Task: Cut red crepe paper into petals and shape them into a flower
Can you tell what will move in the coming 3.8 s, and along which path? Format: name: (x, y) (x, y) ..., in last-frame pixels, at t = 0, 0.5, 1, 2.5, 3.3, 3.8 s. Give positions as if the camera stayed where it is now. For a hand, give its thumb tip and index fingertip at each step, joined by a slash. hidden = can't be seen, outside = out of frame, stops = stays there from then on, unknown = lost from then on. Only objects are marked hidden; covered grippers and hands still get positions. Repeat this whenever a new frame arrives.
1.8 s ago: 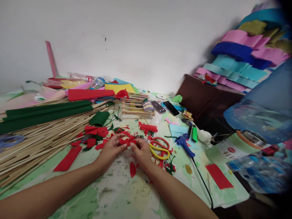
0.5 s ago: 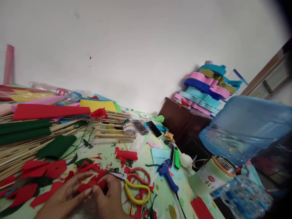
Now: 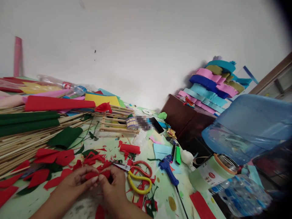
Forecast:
left hand: (100, 177)/(98, 172) (102, 177)/(98, 174) (99, 174)/(98, 177) (99, 175)/(99, 178) (99, 174)/(97, 176) (99, 173)/(97, 166)

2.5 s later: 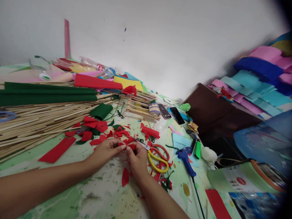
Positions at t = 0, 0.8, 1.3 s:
left hand: (127, 146)/(126, 149) (127, 145)/(125, 146) (127, 145)/(125, 139)

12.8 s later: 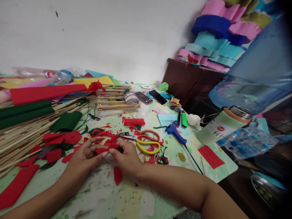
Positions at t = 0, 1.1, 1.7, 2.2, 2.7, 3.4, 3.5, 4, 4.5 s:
right hand: (110, 150)/(111, 153) (110, 149)/(113, 154) (140, 107)/(141, 110) (144, 101)/(145, 99) (144, 95)/(145, 95) (106, 154)/(108, 154) (107, 155)/(109, 156) (110, 153)/(110, 153) (109, 152)/(114, 157)

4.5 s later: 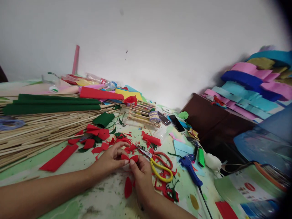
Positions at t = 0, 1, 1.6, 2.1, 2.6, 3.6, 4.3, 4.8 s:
left hand: (131, 160)/(129, 146) (131, 159)/(129, 146) (126, 161)/(129, 145) (130, 156)/(127, 158) (130, 155)/(127, 160) (129, 158)/(127, 164) stops

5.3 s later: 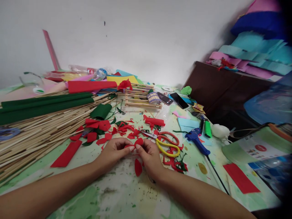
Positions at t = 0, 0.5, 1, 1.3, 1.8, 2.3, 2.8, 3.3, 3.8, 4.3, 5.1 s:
right hand: (136, 145)/(137, 150) (136, 145)/(137, 150) (136, 145)/(137, 150) (135, 146)/(136, 150) (136, 145)/(137, 150) (135, 145)/(135, 149) (135, 146)/(138, 150) (135, 145)/(137, 150) (136, 146)/(137, 149) (135, 144)/(137, 149) (116, 112)/(114, 114)

